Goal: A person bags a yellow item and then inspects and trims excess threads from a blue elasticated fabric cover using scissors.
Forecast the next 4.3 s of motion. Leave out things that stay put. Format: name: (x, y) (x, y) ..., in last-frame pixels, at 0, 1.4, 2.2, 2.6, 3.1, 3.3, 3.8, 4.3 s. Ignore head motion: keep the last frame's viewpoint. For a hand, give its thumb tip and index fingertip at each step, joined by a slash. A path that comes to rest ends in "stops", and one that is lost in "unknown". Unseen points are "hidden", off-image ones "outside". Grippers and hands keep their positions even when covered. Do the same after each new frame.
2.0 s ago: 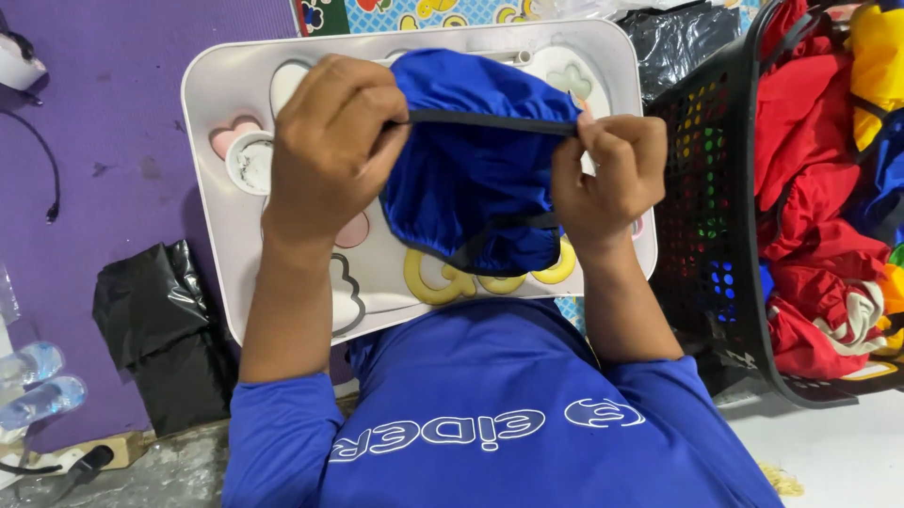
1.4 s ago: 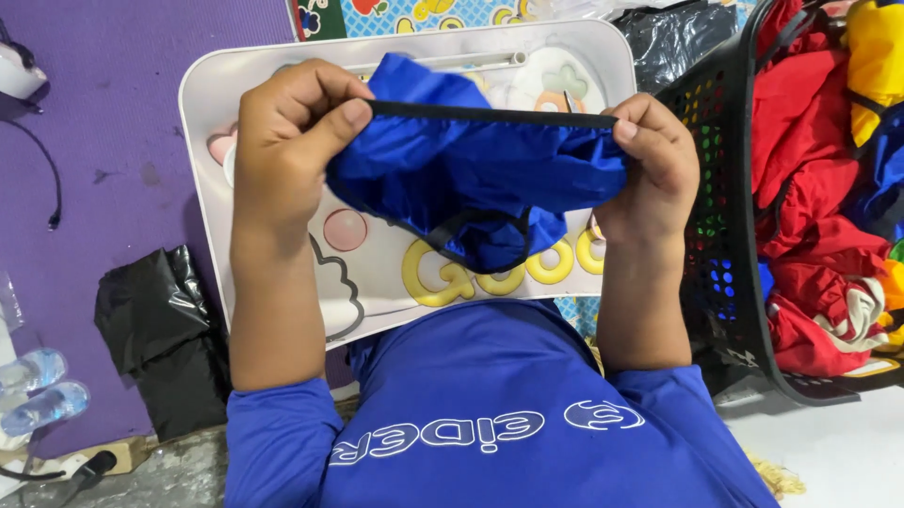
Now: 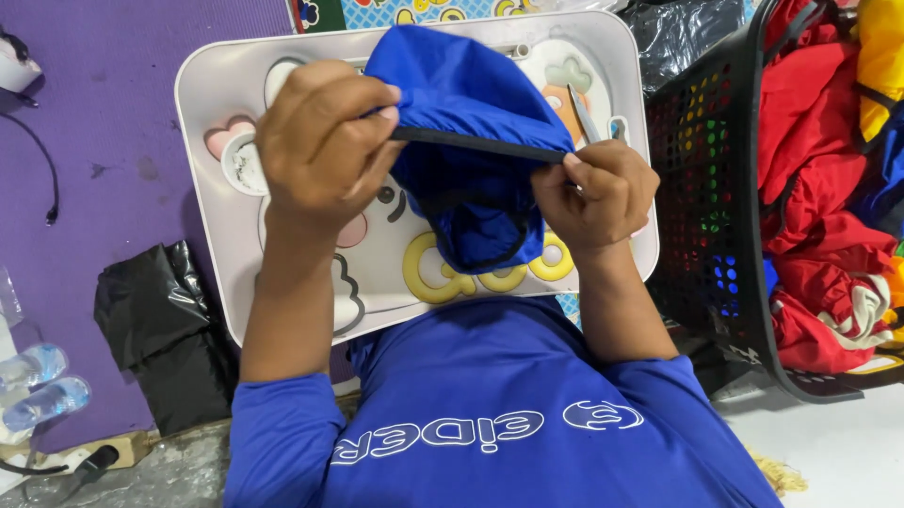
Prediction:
blue elasticated fabric cover: (466, 144) (453, 171) (477, 158) (481, 147) (476, 148) (468, 159) (471, 186) (459, 188)
left hand: (407, 95)/(391, 130) (406, 143)/(407, 135) (430, 121)/(423, 145) (391, 112)/(387, 151) (381, 119)/(387, 102) (411, 136)/(412, 120) (408, 161)/(430, 148) (444, 158)/(443, 160)
right hand: (563, 152)/(577, 166) (594, 140)/(604, 136) (602, 141)/(600, 160) (630, 146)/(631, 164) (613, 149)/(620, 145) (589, 146)/(585, 140) (584, 138)/(578, 149) (510, 167)/(507, 157)

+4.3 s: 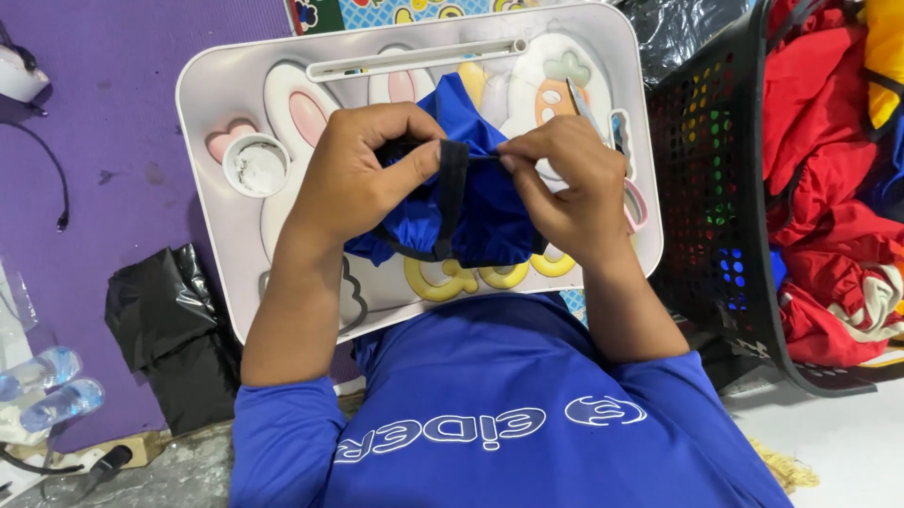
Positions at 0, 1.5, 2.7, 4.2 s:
blue elasticated fabric cover: (459, 183) (471, 190) (472, 165) (487, 176)
left hand: (443, 154)/(443, 155) (470, 173)/(476, 150) (447, 145)/(425, 175) (466, 160)/(485, 148)
right hand: (511, 161)/(508, 151) (536, 145)/(526, 128) (542, 161)/(552, 183) (529, 167)/(562, 135)

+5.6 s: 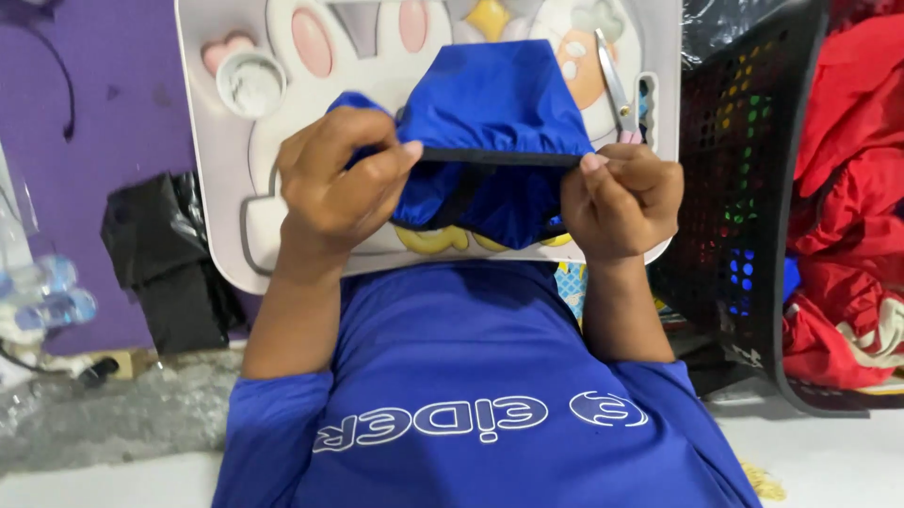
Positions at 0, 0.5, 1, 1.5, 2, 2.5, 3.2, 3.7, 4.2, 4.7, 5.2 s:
blue elasticated fabric cover: (487, 141) (475, 166) (468, 158) (470, 152) (466, 160) (461, 132) (462, 123) (461, 127) (473, 138) (469, 140) (467, 128)
left hand: (413, 127)/(406, 154) (420, 153)/(422, 164) (443, 138)/(447, 129) (394, 142)/(385, 162) (368, 136)/(371, 128) (369, 100)/(365, 90) (427, 144)/(430, 153) (407, 136)/(405, 154) (407, 140)/(400, 137) (419, 151)/(414, 147) (434, 160)/(427, 158)
right hand: (593, 148)/(592, 171) (561, 143)/(555, 151) (478, 135)/(479, 114) (563, 133)/(561, 156) (575, 138)/(575, 152) (572, 96)/(573, 96) (531, 129)/(523, 145) (567, 136)/(559, 154) (542, 140)/(548, 141) (528, 142)/(533, 135) (493, 131)/(501, 141)

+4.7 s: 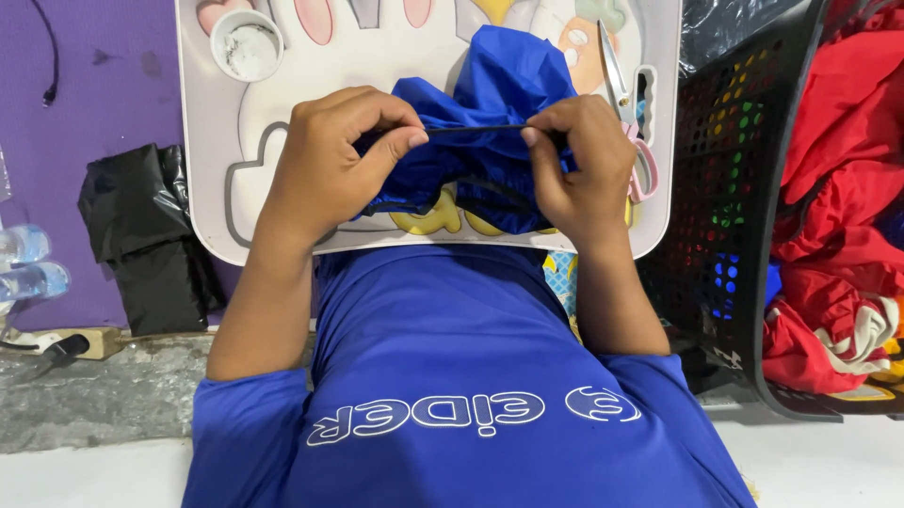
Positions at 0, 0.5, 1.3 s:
blue elasticated fabric cover: (473, 127) (473, 114) (455, 101)
left hand: (422, 136)/(417, 131) (437, 145)/(430, 142) (335, 108)/(331, 136)
right hand: (532, 133)/(537, 126) (498, 119)/(507, 130) (575, 125)/(578, 142)

